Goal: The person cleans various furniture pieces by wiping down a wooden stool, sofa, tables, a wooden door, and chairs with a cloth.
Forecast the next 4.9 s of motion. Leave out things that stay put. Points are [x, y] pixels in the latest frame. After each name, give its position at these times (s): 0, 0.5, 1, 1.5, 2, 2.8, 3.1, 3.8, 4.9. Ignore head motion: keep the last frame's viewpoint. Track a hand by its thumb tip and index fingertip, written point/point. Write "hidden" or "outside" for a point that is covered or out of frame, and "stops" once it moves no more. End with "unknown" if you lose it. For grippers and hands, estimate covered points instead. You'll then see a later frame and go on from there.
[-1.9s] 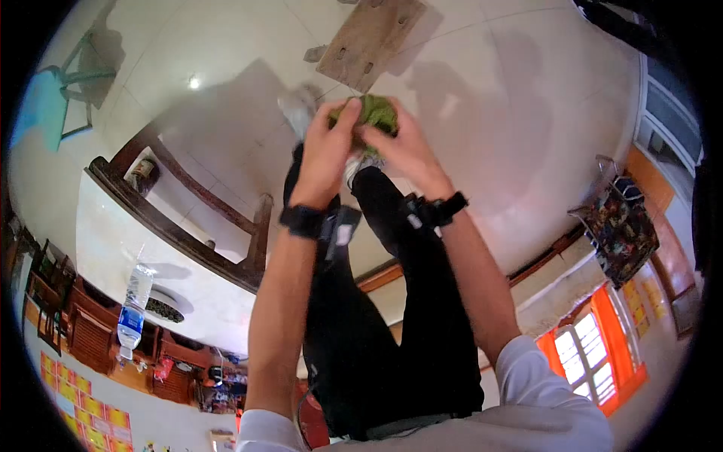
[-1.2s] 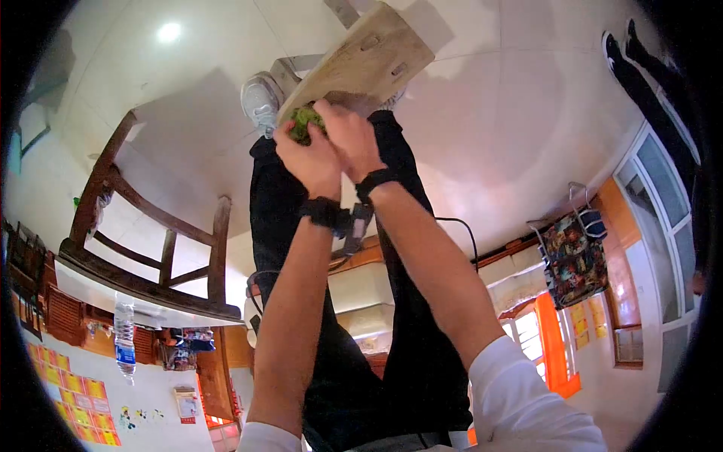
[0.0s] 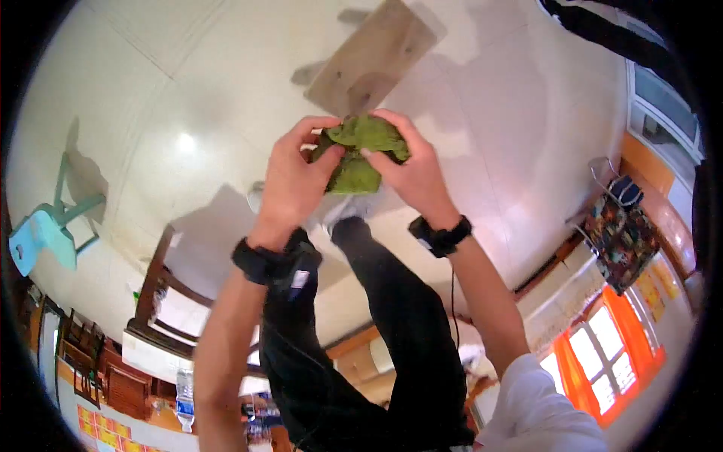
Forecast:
green cloth: [358, 153] [416, 39] [371, 99] outside [454, 76] outside [391, 31] outside [357, 110]
left hand: [336, 146]/[331, 127] [403, 20]/[418, 14] [345, 98]/[366, 83] outside/[382, 1] [442, 59]/[444, 52] [388, 1]/outside [376, 53]/[390, 39] outside [309, 99]/[315, 97]
right hand: [371, 145]/[379, 111] [422, 44]/[426, 22] [382, 108]/[374, 87] [404, 0]/[403, 0] [451, 75]/[451, 69] [405, 3]/outside [386, 61]/[394, 50] outside [366, 121]/[374, 99]

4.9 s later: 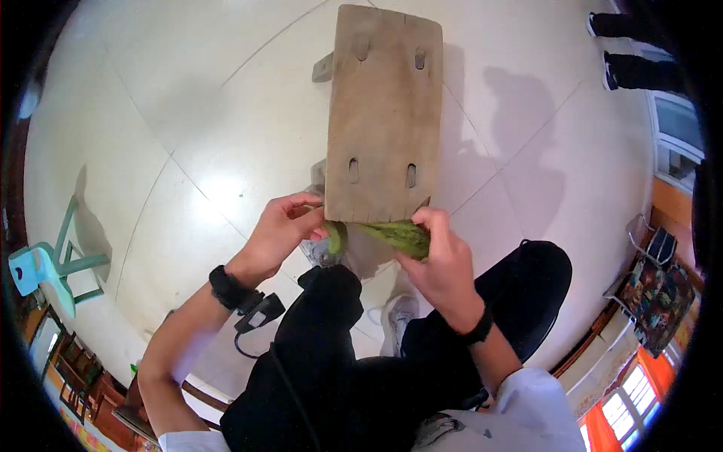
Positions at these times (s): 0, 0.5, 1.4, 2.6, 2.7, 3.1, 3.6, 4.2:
green cloth: [390, 235] [364, 222] [313, 163] [412, 178] [408, 168] [415, 219] [436, 188] [357, 173]
small wooden stool: [384, 113] [384, 113] [384, 113] [356, 96] [352, 97] [386, 92] [386, 92] [321, 62]
left hand: [324, 215]/[332, 211] [325, 210]/[333, 204] [304, 147]/[309, 149] [363, 205]/[371, 183] [370, 202]/[377, 181] [410, 234]/[417, 247] [428, 222]/[437, 205] [302, 165]/[287, 138]
right hand: [402, 252]/[414, 223] [370, 235]/[386, 224] [338, 217]/[347, 200] [425, 182]/[435, 165] [414, 177]/[421, 160] [428, 215]/[431, 198] [425, 215]/[416, 195] [367, 183]/[377, 166]

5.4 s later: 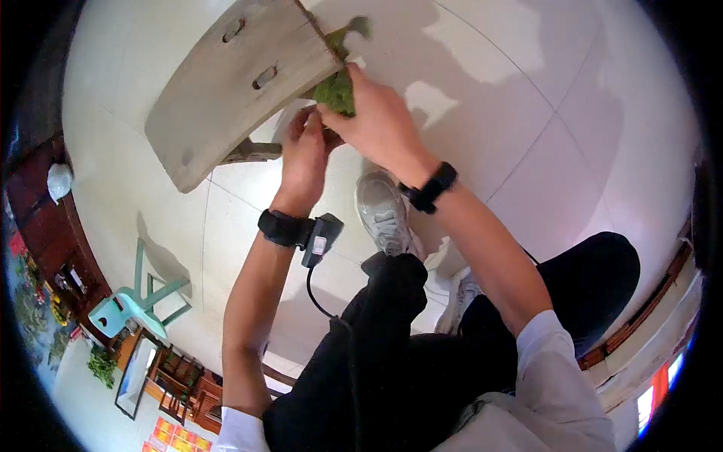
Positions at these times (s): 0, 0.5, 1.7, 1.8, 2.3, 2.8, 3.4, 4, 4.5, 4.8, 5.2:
green cloth: [336, 88] [352, 171] [315, 158] [323, 132] [278, 232] [261, 256] [650, 186] [616, 378] [636, 373] [609, 422] [580, 441]
small wooden stool: [237, 90] [249, 175] [224, 215] [212, 214] [201, 220] [188, 212] [314, 233] stops
left hand: [316, 108]/[330, 102] [308, 213]/[299, 192] [235, 231]/[237, 246] [214, 231]/[216, 246] [207, 237]/[213, 242] [193, 231]/[198, 245] [275, 245]/[278, 247] [636, 185]/[635, 111] unknown
right hand: [325, 109]/[346, 71] [359, 188]/[354, 137] [334, 189]/[313, 139] [343, 160]/[324, 108] [301, 236]/[264, 232] [316, 264]/[256, 268] [648, 213]/[654, 198] [610, 387]/[624, 361] [633, 377]/[641, 364] [612, 426]/[610, 414] [583, 444]/[577, 439]

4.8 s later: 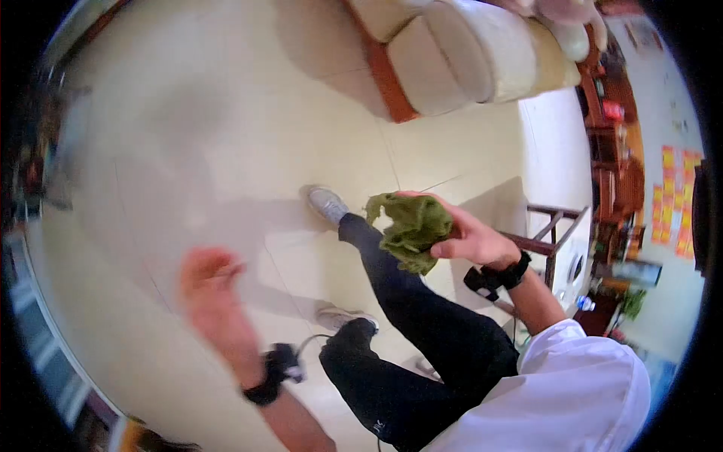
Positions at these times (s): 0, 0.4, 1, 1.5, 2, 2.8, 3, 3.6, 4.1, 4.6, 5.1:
green cloth: [411, 228] [479, 116] [481, 47] [499, 39] [570, 58] [656, 107] [654, 120] [625, 25] outside outside outside
left hand: [198, 310]/[188, 268] [485, 125]/[472, 100] [484, 56]/[479, 42] [507, 52]/[492, 36] [561, 71]/[557, 60] [657, 100]/[654, 94] [654, 108]/[653, 102] [618, 22]/[618, 18] [586, 12]/[582, 0] outside outside
right hand: [420, 273]/[390, 208] [490, 145]/[475, 104] [488, 61]/[487, 50] [510, 52]/[508, 47] [566, 72]/[564, 66] [661, 119]/[652, 114] [654, 130]/[651, 124] [631, 35]/[632, 28] [581, 2]/outside outside outside

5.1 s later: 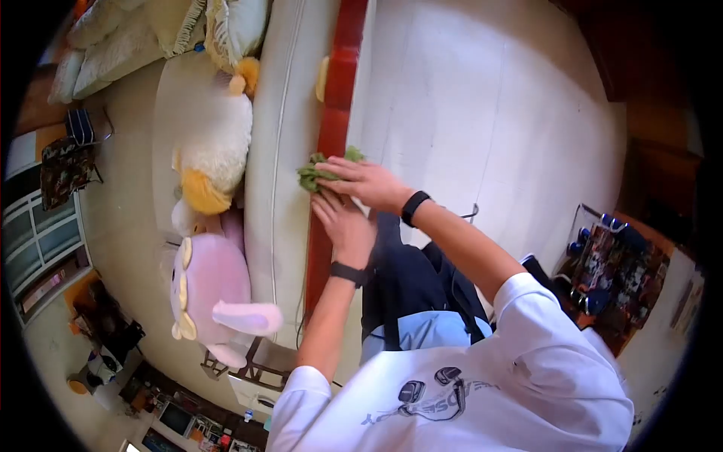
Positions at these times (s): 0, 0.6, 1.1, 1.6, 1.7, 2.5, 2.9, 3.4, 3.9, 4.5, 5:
green cloth: [325, 172] outside outside hidden hidden hidden outside outside [342, 69] [316, 272] [318, 366]
left hand: [375, 205]/[331, 180] outside outside unknown
right hand: [347, 189]/[321, 182] outside outside unknown

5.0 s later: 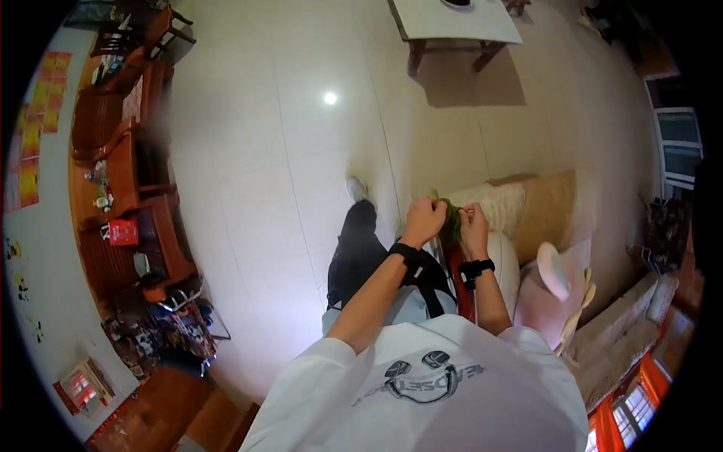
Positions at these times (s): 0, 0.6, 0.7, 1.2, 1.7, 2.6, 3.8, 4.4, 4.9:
green cloth: [450, 220] [378, 37] [376, 28] outside outside outside outside stops
left hand: [444, 202]/[436, 212] [355, 18]/[351, 22] [354, 10]/[349, 13] outside outside outside outside outside outside
right hand: [462, 210]/[465, 211] [404, 51]/[414, 54] [398, 42]/[407, 44] outside outside outside outside outside outside

